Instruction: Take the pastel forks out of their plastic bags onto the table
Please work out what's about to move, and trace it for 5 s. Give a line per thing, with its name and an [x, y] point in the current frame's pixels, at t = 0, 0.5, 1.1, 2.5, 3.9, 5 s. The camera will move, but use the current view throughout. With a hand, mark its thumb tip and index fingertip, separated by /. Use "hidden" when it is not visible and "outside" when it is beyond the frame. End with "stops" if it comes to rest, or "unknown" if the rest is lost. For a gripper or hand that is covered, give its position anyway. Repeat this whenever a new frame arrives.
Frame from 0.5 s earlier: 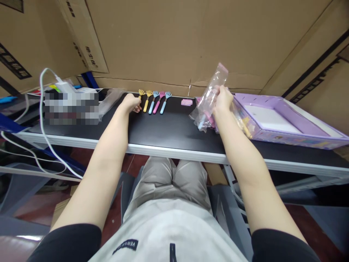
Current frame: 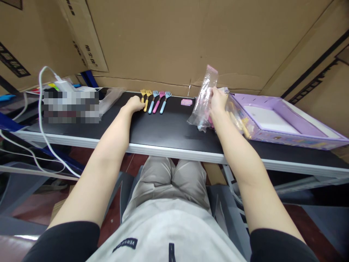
clear plastic bag: [204, 97] [198, 103] [186, 121] [157, 129] [161, 135] [172, 123]
small pink paper label: [212, 70] [197, 77] [166, 94] [180, 103] [187, 105] [185, 102]
left hand: [143, 108]/[143, 107] [146, 108]/[146, 106] [172, 93]/[170, 98] [176, 105]/[178, 106] [181, 109]/[174, 111] [164, 97]/[162, 98]
right hand: [211, 81]/[204, 89] [202, 90]/[199, 94] [180, 104]/[178, 105] [185, 100]/[186, 98] [188, 102]/[191, 102] [185, 102]/[187, 99]

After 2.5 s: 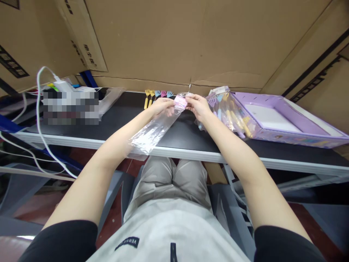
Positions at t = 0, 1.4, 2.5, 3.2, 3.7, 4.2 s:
clear plastic bag: [157, 129] [162, 135] [171, 122] [170, 121] [167, 116] [149, 84]
small pink paper label: [181, 103] [187, 104] [186, 101] hidden hidden [188, 100]
left hand: [176, 104]/[178, 106] [181, 108]/[175, 110] [165, 96]/[162, 98] [167, 96]/[164, 99] [167, 87]/[164, 95] [150, 88]/[155, 75]
right hand: [185, 99]/[186, 98] [188, 101]/[192, 102] [185, 101]/[187, 98] [183, 102]/[184, 99] [170, 100]/[175, 103] [185, 91]/[186, 94]

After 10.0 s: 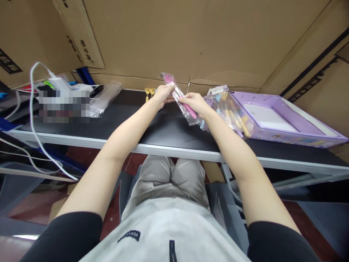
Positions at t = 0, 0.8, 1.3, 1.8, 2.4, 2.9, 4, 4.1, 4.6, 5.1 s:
pink fork: [181, 98] [157, 89] [158, 88] [158, 90] [160, 94] [160, 97] [174, 94] [179, 92] [181, 101] [170, 99]
clear plastic bag: [181, 98] [156, 90] [157, 90] [155, 90] [156, 94] [155, 96] [132, 88] [129, 89] [146, 101] [149, 102]
small pink paper label: [166, 76] [134, 76] [137, 72] [135, 69] [137, 73] [134, 77] hidden hidden [129, 77] [136, 77]
left hand: [176, 85]/[177, 88] [147, 82]/[149, 79] [152, 80]/[153, 78] [145, 78]/[146, 76] [138, 73]/[145, 74] [136, 76]/[139, 75] [108, 88]/[110, 85] [107, 91]/[108, 88] [130, 78]/[134, 78] [138, 78]/[139, 78]
right hand: [177, 99]/[183, 102] [173, 103]/[178, 104] [173, 100]/[180, 105] [177, 109]/[179, 110] [178, 111]/[179, 112] [180, 114]/[182, 115] [186, 95]/[187, 99] [189, 93]/[188, 97] [181, 102]/[184, 103] [169, 105]/[170, 103]

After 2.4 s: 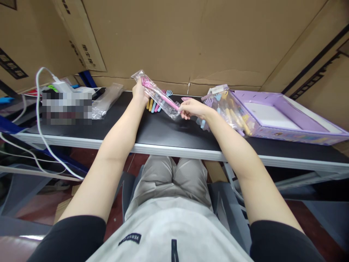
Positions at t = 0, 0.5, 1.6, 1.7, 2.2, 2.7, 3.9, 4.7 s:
pink fork: [160, 95] [161, 98] [175, 94] [181, 93] [181, 101] [169, 99] [163, 109] [163, 109]
clear plastic bag: [157, 95] [156, 97] [133, 90] [130, 91] [146, 102] [150, 104] [153, 112] [166, 120]
small pink paper label: [137, 75] [135, 79] hidden hidden [130, 79] [137, 79] [160, 84] [179, 91]
left hand: [139, 75]/[145, 76] [137, 78]/[140, 77] [110, 90]/[112, 87] [109, 93]/[110, 91] [131, 80]/[135, 80] [139, 80]/[140, 80] [158, 89]/[158, 84] [175, 94]/[175, 98]
right hand: [179, 111]/[180, 113] [181, 114]/[182, 115] [187, 95]/[187, 99] [189, 94]/[189, 98] [181, 103]/[184, 103] [170, 106]/[171, 104] [170, 98]/[170, 101] [180, 94]/[180, 87]

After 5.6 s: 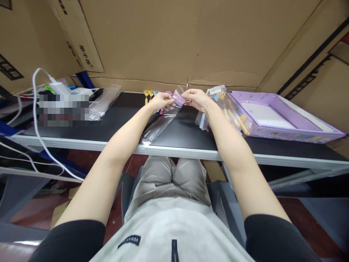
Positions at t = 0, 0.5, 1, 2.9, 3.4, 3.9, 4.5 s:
clear plastic bag: [164, 119] [163, 120] [164, 120] [158, 111] [163, 113] [180, 98] [188, 73]
left hand: [175, 101]/[173, 103] [178, 102]/[173, 105] [178, 102]/[173, 103] [162, 89]/[160, 89] [170, 84]/[165, 87] [180, 98]/[177, 89] [179, 96]/[184, 84]

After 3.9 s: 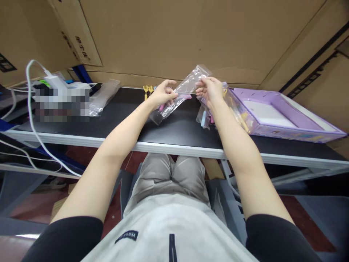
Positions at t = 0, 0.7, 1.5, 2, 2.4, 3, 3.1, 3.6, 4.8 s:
clear plastic bag: [105, 97] [105, 97] [108, 89] [110, 88] [111, 87] [105, 96] stops
clear plastic bag: [181, 95] [190, 67] [109, 88] [111, 87] [112, 86] [107, 95] stops
purple fork in clear bag: hidden hidden hidden hidden [212, 111] [211, 111] [211, 110] [209, 109] [206, 86]
left hand: [180, 94]/[177, 85] [180, 93]/[185, 80] [122, 97]/[108, 96] [116, 98]/[105, 90] [117, 99]/[103, 88] [157, 78]/[150, 63] [162, 81]/[157, 67] [166, 94]/[167, 84] [190, 116]/[193, 113]
right hand: [200, 77]/[201, 80] [206, 72]/[204, 70] [190, 90]/[189, 85] [193, 87]/[192, 82] [216, 79]/[214, 76] [206, 109]/[212, 101] [206, 109]/[211, 101] [205, 109]/[206, 102] [211, 74]/[208, 77]

